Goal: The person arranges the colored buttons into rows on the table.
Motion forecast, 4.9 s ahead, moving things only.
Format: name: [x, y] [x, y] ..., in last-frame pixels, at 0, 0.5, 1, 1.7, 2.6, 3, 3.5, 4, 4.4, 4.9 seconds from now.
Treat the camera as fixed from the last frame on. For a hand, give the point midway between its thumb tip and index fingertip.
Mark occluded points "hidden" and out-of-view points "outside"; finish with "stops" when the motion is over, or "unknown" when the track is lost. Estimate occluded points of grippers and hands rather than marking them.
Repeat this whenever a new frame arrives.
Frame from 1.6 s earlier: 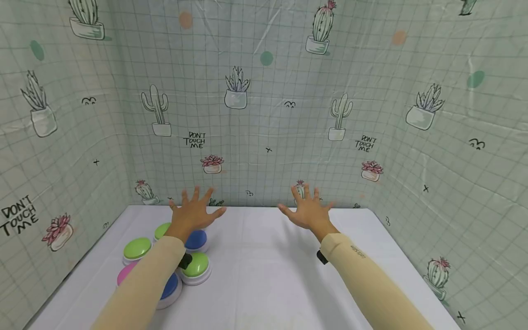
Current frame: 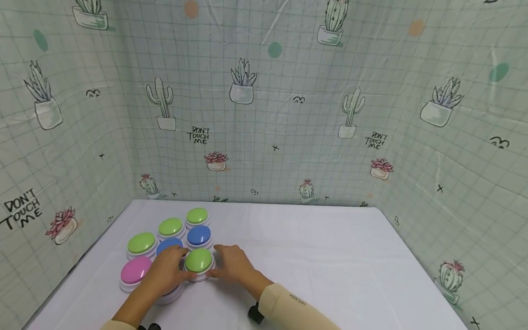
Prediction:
green button: [199, 262] [199, 262] [199, 262] [204, 259] [218, 255] [223, 253] [232, 249] [240, 244] [250, 239] [258, 234]
left hand: [197, 261] [198, 265] [197, 264] [201, 261] [216, 256] [220, 253] [228, 249] [236, 245] [245, 239] [254, 233]
right hand: [214, 258] [210, 263] [206, 260] [212, 257] [226, 254] [230, 251] [240, 247] [247, 243] [256, 238] [264, 233]

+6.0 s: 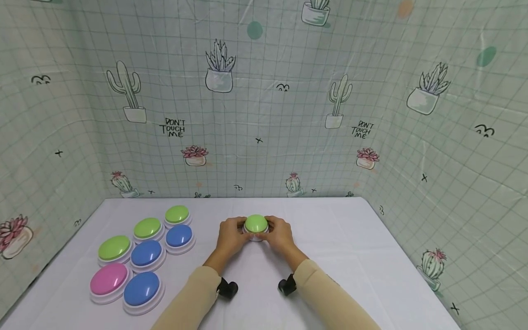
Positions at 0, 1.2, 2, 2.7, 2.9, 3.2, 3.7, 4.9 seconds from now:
left hand: [253, 225] [251, 224] [250, 229] [241, 247] [233, 257] [205, 257] [149, 271] [136, 292]
right hand: [263, 225] [265, 225] [266, 225] [266, 226] [269, 224] [252, 219] [191, 248] [151, 285]

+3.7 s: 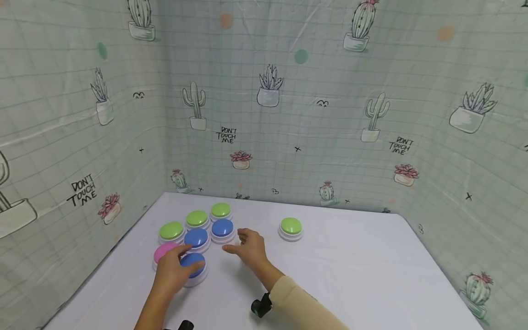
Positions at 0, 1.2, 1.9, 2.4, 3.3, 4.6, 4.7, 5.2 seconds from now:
blue button: [192, 267] [192, 267] [192, 269] [193, 268] [200, 268] [281, 246] [286, 246] [304, 245]
left hand: [200, 251] [189, 268] [189, 269] [189, 269] [198, 270] [276, 249] [281, 248] [299, 247]
right hand: [234, 237] [201, 264] [203, 265] [203, 264] [210, 265] [289, 245] [294, 245] [312, 244]

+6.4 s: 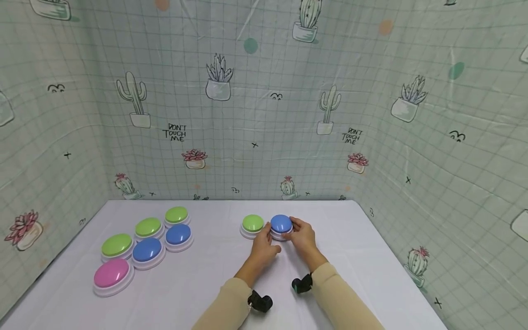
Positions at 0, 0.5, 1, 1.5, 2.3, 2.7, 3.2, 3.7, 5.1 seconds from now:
left hand: [276, 235] [276, 234] [275, 236] [274, 236] [272, 237] [272, 239] [271, 243] [259, 248] [109, 262]
right hand: [288, 225] [287, 225] [287, 225] [287, 226] [287, 226] [288, 227] [290, 231] [276, 238] [185, 255]

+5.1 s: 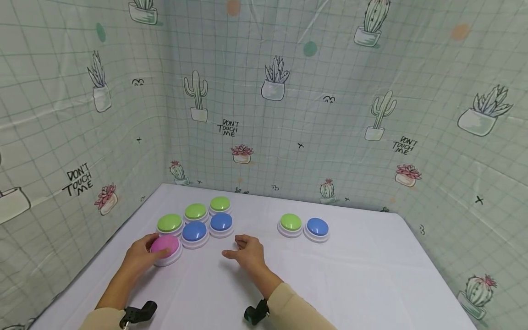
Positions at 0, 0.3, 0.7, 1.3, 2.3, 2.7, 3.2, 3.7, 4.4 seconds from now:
pink button: [166, 248] [165, 249] [171, 256] [179, 259] [185, 262] [189, 263] [199, 261] [214, 259] [244, 254]
left hand: [167, 239] [167, 247] [172, 255] [178, 258] [183, 262] [187, 262] [196, 261] [211, 259] [241, 254]
right hand: [232, 242] [233, 244] [224, 248] [201, 255] [195, 259] [198, 259] [207, 258] [222, 257] [252, 253]

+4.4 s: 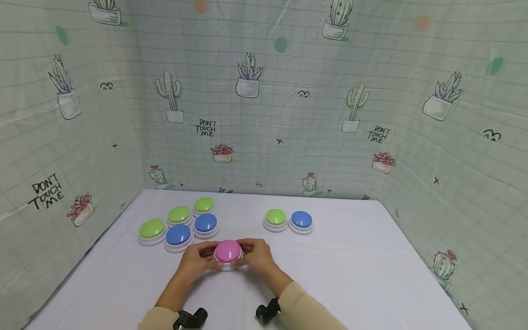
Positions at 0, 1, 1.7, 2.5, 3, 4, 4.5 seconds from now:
pink button: [228, 253] [271, 244] [299, 245] [325, 241] [332, 236] [330, 231] [329, 229]
left hand: [225, 253] [268, 244] [294, 245] [319, 244] [327, 243] [326, 241] [325, 238]
right hand: [236, 251] [279, 244] [306, 244] [332, 240] [340, 237] [337, 232] [336, 230]

